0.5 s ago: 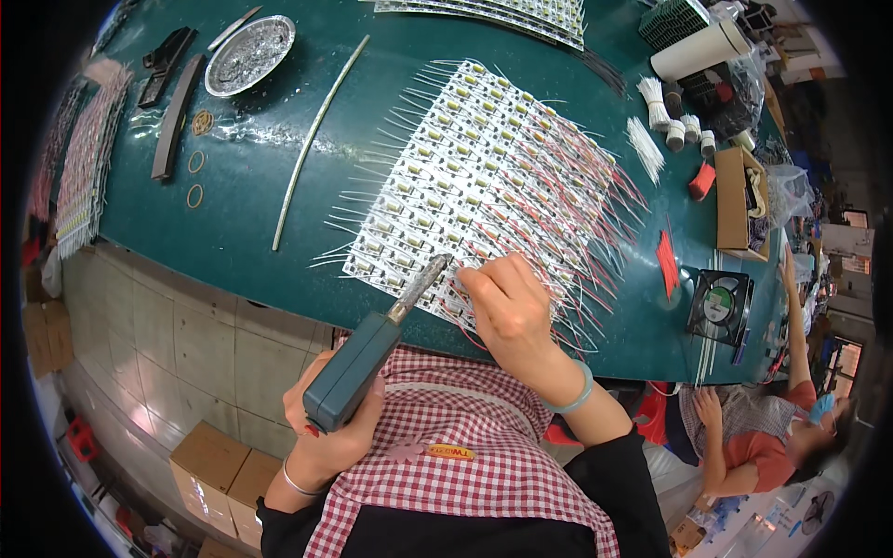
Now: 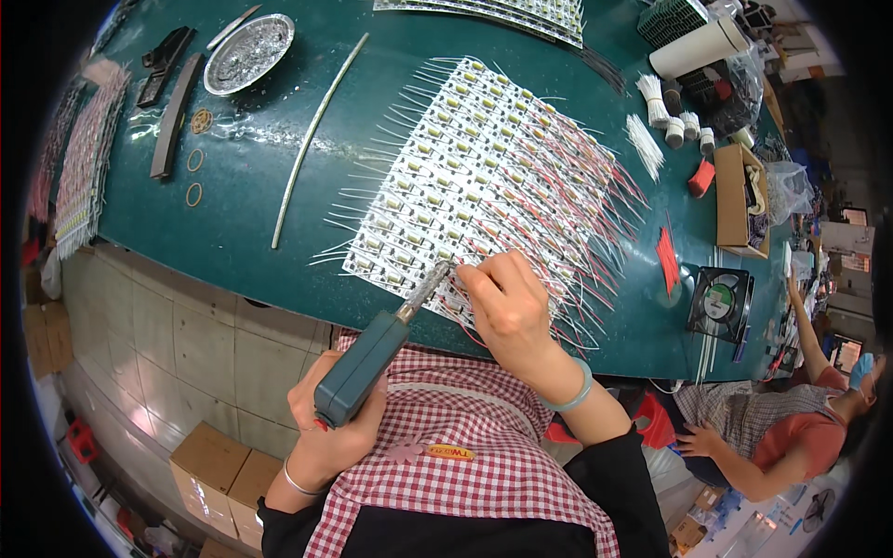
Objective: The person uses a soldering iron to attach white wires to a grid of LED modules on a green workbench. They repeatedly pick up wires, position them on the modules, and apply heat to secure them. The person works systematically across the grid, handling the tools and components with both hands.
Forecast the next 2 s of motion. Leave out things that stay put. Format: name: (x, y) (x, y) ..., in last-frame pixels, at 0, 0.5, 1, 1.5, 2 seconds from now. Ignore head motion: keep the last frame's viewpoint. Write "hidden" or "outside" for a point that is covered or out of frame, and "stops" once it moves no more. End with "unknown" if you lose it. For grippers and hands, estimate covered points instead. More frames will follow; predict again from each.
soldering iron with teal handle: (370, 356) (361, 358) (361, 358) (356, 370) (364, 372)

